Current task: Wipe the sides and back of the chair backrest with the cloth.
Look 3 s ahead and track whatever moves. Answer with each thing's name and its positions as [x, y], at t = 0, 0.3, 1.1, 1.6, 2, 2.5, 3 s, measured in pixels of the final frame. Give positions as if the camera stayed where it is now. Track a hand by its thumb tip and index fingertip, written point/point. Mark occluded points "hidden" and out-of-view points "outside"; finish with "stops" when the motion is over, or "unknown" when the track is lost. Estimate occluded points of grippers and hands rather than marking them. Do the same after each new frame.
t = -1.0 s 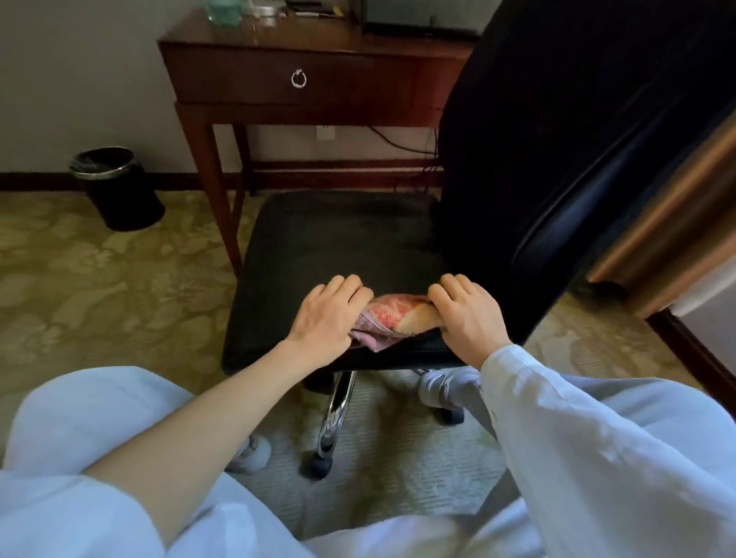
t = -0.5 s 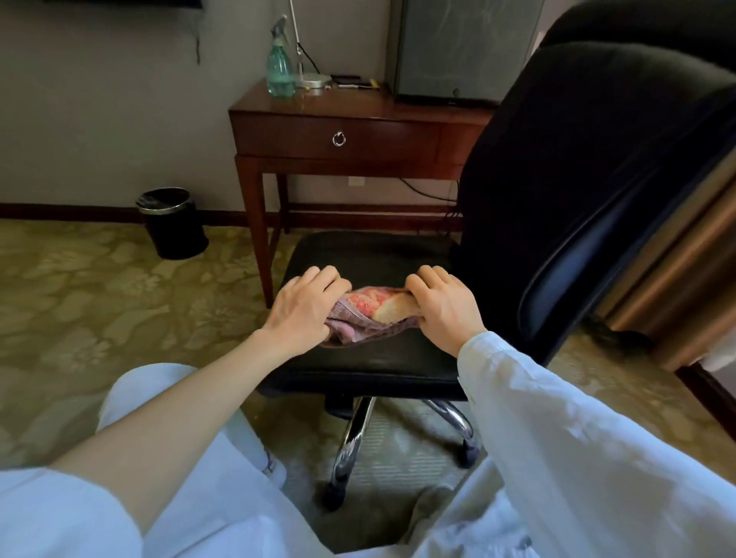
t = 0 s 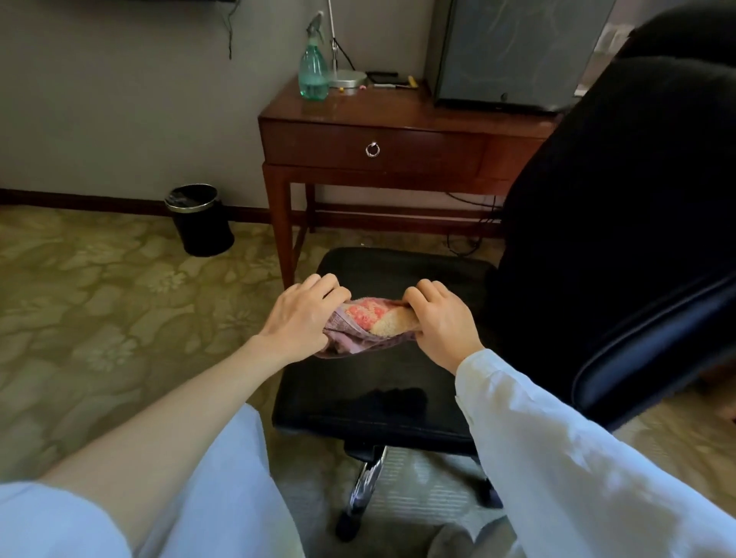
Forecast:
pink patterned cloth: [368, 323] [347, 266] [270, 54] outside outside outside [272, 9]
left hand: [320, 338]/[341, 302] [309, 283]/[323, 248] [210, 73]/[235, 32] [207, 7]/outside outside [228, 7]/outside [235, 18]/outside
right hand: [414, 336]/[408, 305] [380, 279]/[374, 250] [325, 81]/[313, 39] [325, 26]/outside [330, 2]/outside [301, 23]/outside [304, 24]/outside

